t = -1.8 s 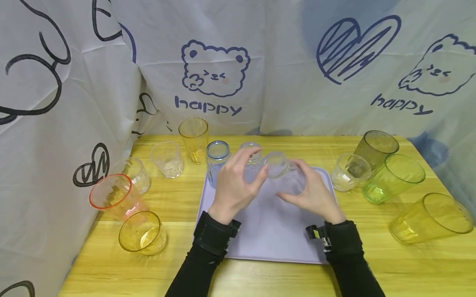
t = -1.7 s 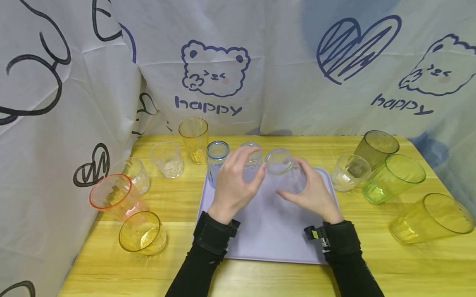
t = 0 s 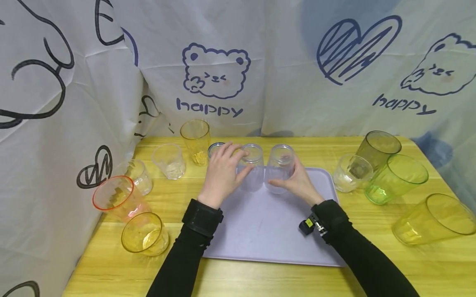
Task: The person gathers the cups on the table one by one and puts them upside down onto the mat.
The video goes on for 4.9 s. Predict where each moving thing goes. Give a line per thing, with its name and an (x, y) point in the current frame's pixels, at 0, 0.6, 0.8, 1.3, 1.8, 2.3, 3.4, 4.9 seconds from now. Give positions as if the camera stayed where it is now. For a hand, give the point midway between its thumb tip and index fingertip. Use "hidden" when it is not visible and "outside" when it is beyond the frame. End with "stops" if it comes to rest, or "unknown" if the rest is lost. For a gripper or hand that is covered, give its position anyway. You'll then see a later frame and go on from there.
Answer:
left hand: (249, 160) (248, 161) (248, 161) (248, 161) (248, 162) (249, 161) (200, 139) (199, 121)
right hand: (273, 166) (277, 172) (278, 172) (276, 172) (276, 172) (280, 172) (273, 160) (245, 135)

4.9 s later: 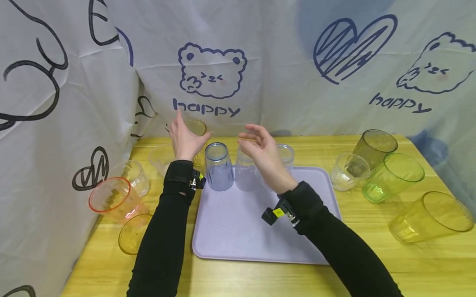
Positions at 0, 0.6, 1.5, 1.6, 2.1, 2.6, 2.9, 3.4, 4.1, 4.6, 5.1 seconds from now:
tall amber cup: (196, 139) (197, 138) (196, 126) (196, 125) (204, 122) (231, 136) (247, 145) (261, 155) (270, 157) (274, 162) (280, 162)
left hand: (196, 121) (198, 123) (195, 112) (195, 111) (196, 106) (209, 122) (216, 133) (233, 143) (240, 144) (254, 158) (263, 166)
right hand: (242, 135) (240, 135) (244, 136) (247, 136) (262, 139) (274, 145) (282, 147) (281, 147) (285, 148) (288, 150) (288, 152)

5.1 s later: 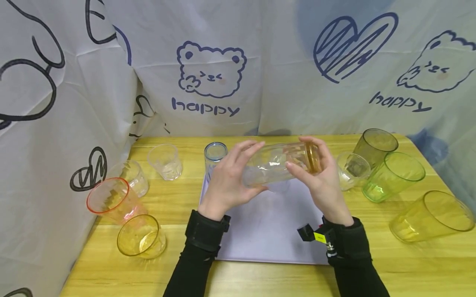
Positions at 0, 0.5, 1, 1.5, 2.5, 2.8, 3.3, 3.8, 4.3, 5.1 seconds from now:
tall amber cup: (280, 163) (282, 160) (290, 163) (295, 164) (324, 167) (331, 165) (327, 165) (318, 168) (310, 170) (310, 169)
left hand: (263, 166) (263, 162) (274, 170) (279, 172) (269, 160) (268, 158) (272, 163) (274, 167) stops
right hand: (289, 152) (293, 148) (295, 146) (294, 148) (317, 154) (322, 153) (320, 150) (309, 155) (302, 157) (304, 160)

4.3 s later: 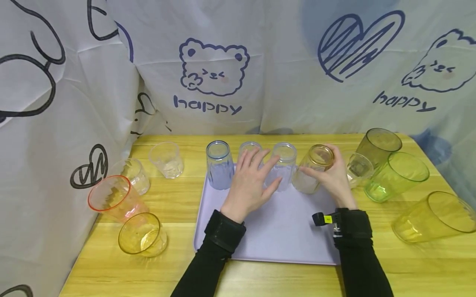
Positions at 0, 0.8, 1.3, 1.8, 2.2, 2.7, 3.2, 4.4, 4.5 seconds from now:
left hand: (276, 166) (276, 166) (278, 167) (278, 167) (278, 167) (273, 161) (264, 155) (153, 165) (144, 168)
right hand: (304, 157) (307, 159) (306, 159) (309, 160) (310, 157) (321, 144) (323, 141) (214, 170) (208, 172)

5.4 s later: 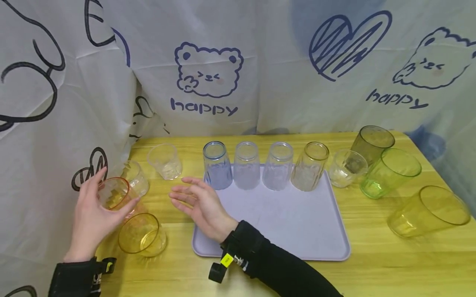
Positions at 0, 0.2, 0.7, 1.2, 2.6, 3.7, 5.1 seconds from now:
tall pink cup: (119, 199) (119, 199) (116, 199) (114, 198) (153, 169) (227, 169) (249, 175)
left hand: (125, 183) (122, 184) (121, 190) (122, 190) (163, 168) (230, 163) (233, 168)
right hand: (184, 183) (182, 184) (181, 188) (181, 188) (208, 185) (245, 172) (255, 183)

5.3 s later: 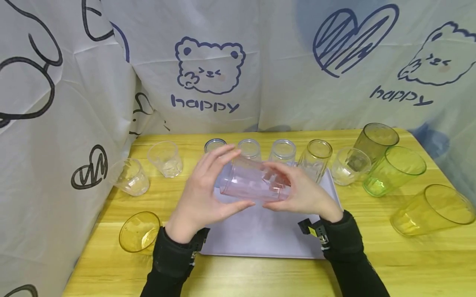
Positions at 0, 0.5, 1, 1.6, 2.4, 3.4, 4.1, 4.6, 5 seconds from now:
tall pink cup: (252, 179) (257, 190) (258, 193) (257, 192) (254, 191) (227, 184) (224, 198) stops
left hand: (245, 177) (259, 191) (256, 192) (254, 192) (252, 190) (233, 187) (230, 195) (224, 196) (219, 196)
right hand: (259, 184) (260, 191) (261, 194) (260, 195) (258, 188) (252, 163) (234, 175) (238, 173) (240, 171)

